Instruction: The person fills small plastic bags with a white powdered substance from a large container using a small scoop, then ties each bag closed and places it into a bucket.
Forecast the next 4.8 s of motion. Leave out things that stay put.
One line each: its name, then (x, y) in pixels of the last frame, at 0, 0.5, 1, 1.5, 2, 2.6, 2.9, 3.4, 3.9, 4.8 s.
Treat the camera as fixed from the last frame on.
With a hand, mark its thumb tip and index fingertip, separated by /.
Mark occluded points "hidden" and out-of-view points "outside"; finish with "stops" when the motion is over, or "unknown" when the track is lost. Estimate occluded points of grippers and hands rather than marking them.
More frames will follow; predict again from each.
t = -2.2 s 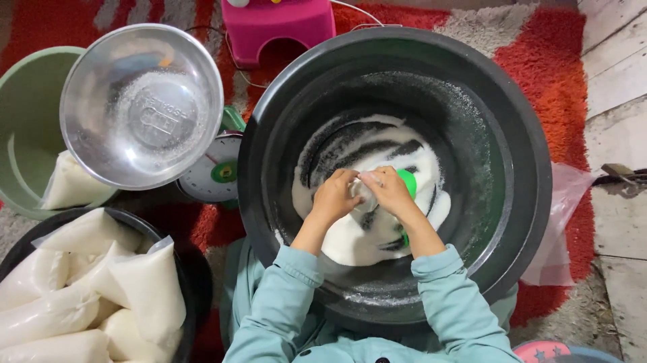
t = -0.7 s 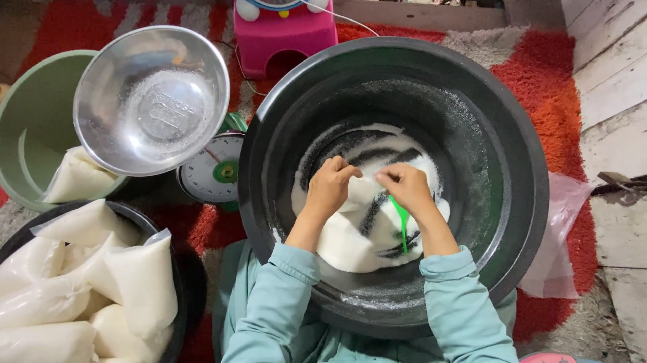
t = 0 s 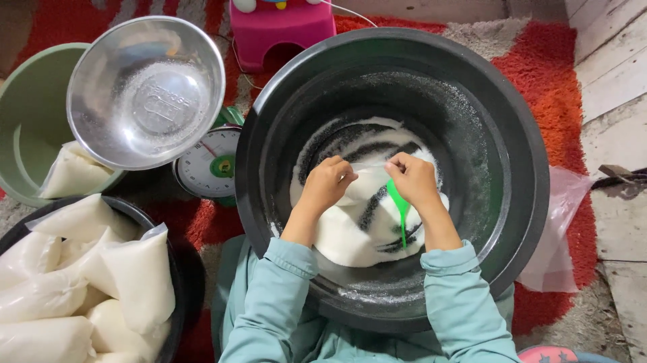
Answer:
left hand: (352, 177)/(348, 179) (352, 175)/(348, 180) (348, 177)/(347, 180) (348, 176)/(347, 177) (351, 177)/(350, 177) (356, 177)/(353, 174) (359, 172)/(355, 175) (355, 170)/(352, 175) (361, 175)/(368, 165) (358, 180)/(361, 177)
right hand: (389, 169)/(389, 169) (381, 166)/(381, 165) (387, 169)/(385, 165) (374, 189)/(378, 177) (379, 186)/(383, 182) (383, 185)/(382, 182) (371, 192)/(370, 161) (378, 173)/(376, 171) (377, 179)/(373, 177) (378, 198)/(369, 180)

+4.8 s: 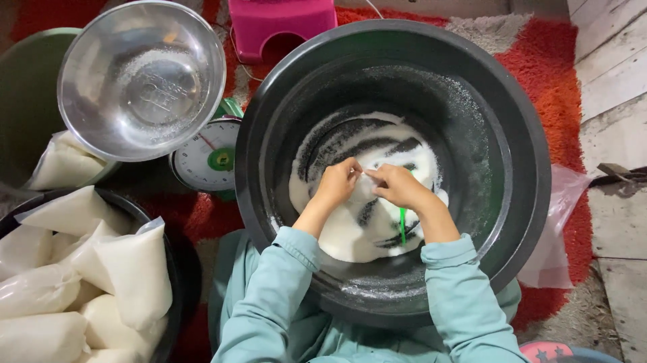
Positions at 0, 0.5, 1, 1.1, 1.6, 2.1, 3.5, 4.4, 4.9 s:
small plastic bag of white powder: (362, 190) (361, 189) (366, 197) (368, 202) (369, 178) (366, 169) (363, 185) (364, 189) (364, 191)
left hand: (357, 176)/(359, 173) (353, 182)/(357, 180) (362, 177)/(366, 172) (367, 179)/(371, 174) (365, 164)/(356, 166) (360, 164)/(361, 170) (359, 180)/(356, 170) stops
right hand: (376, 193)/(368, 176) (372, 178)/(377, 180) (368, 193)/(383, 200) (370, 188)/(383, 201) (375, 162)/(375, 172) (384, 151)/(376, 163) (366, 188)/(361, 184) (371, 182)/(369, 177) (370, 180)/(366, 174)

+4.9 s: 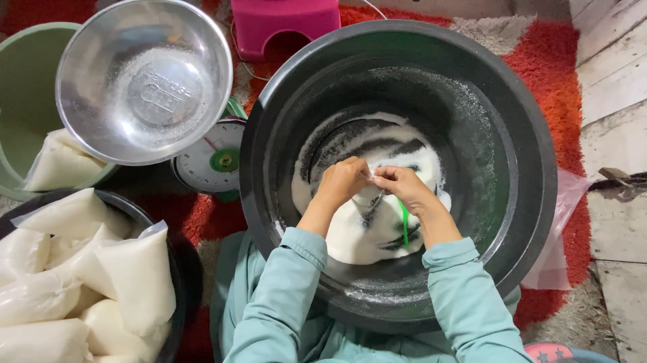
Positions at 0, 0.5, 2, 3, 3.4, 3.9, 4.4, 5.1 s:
small plastic bag of white powder: (368, 193) (369, 183) (360, 181) (360, 188) stops
left hand: (367, 182)/(363, 174) (352, 177)/(352, 180) (350, 179)/(347, 182) (355, 177)/(353, 182) (363, 175)/(359, 183) (357, 177)/(359, 175) (357, 184)/(357, 166) (353, 184)/(352, 179)
right hand: (374, 181)/(370, 176) (386, 178)/(384, 177) (369, 177)/(367, 173) (368, 173)/(366, 168) (373, 171)/(370, 168) (371, 174)/(370, 170) (362, 177)/(366, 171) (363, 178)/(360, 181)

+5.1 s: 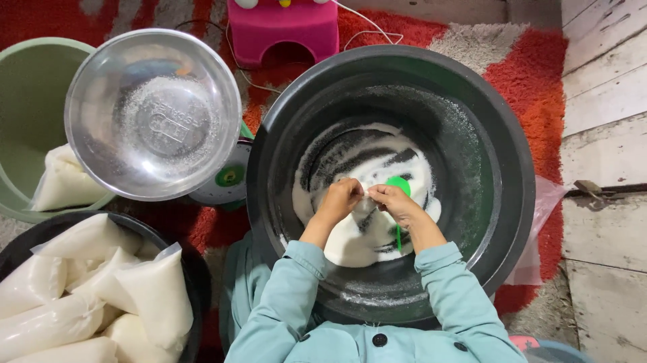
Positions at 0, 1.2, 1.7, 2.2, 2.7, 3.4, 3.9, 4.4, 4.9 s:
small plastic bag of white powder: (365, 202) (372, 197) (380, 199) (355, 218) (161, 269) (49, 175) (74, 174) stops
green plastic scoop: (398, 192) (398, 192) (398, 192) (398, 192) (398, 192) (398, 201) (404, 179) (432, 189) (444, 161)
left hand: (360, 199)/(359, 195) (359, 160)/(366, 175) (397, 217)/(362, 164) (372, 228)/(338, 176) (198, 267)/(159, 252) (64, 160)/(34, 195) (41, 185)/(11, 200) (92, 231)/(47, 237) (204, 229)/(170, 226)
right hand: (369, 193)/(367, 195) (371, 210)/(371, 183) (418, 191)/(406, 165) (376, 178)/(360, 164) (391, 197)/(386, 190) (403, 231)/(415, 236) (419, 216)/(424, 208) (454, 229)/(451, 217) (466, 197)/(462, 190)

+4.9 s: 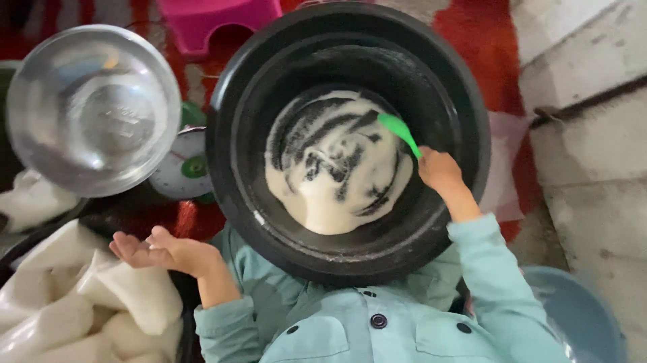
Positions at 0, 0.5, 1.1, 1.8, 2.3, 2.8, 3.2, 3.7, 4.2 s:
small plastic bag of white powder: (34, 204) (34, 204) (19, 202) (134, 223) (317, 154) (314, 153) (318, 152) (322, 161) (323, 165)
green plastic scoop: (399, 130) (369, 118) stops
left hand: (154, 234)/(117, 237) (37, 234)/outside (41, 197)/(42, 185) (146, 249)/(66, 238) (319, 166)/(304, 144) (305, 153)/(309, 148) (311, 151)/(310, 149) (317, 157)/(319, 157) (322, 159)/(318, 159)
right hand: (423, 161)/(419, 154) (385, 149)/(388, 133) (376, 166)/(373, 146) (382, 165)/(379, 150) (330, 158)/(323, 144) (327, 160)/(325, 155) (323, 156)/(318, 148) (325, 154)/(327, 153) (327, 155)/(326, 154)

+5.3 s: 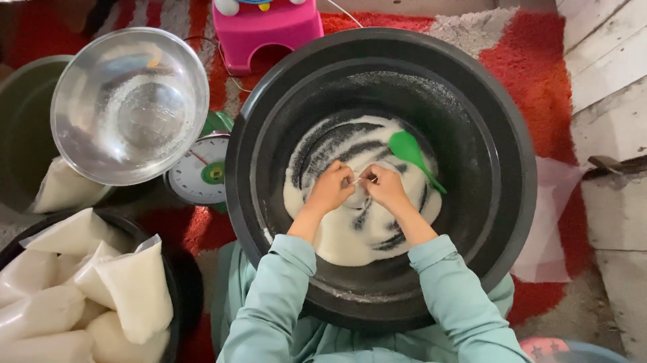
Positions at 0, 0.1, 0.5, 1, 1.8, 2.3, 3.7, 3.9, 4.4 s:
right hand: (364, 181)/(363, 180) (363, 184)/(363, 179) (363, 178)/(360, 176) (363, 179)/(359, 177) (362, 192)/(365, 185) (374, 190)/(373, 188) (371, 192)/(374, 182) (375, 184)/(374, 183) (378, 186)/(371, 180)

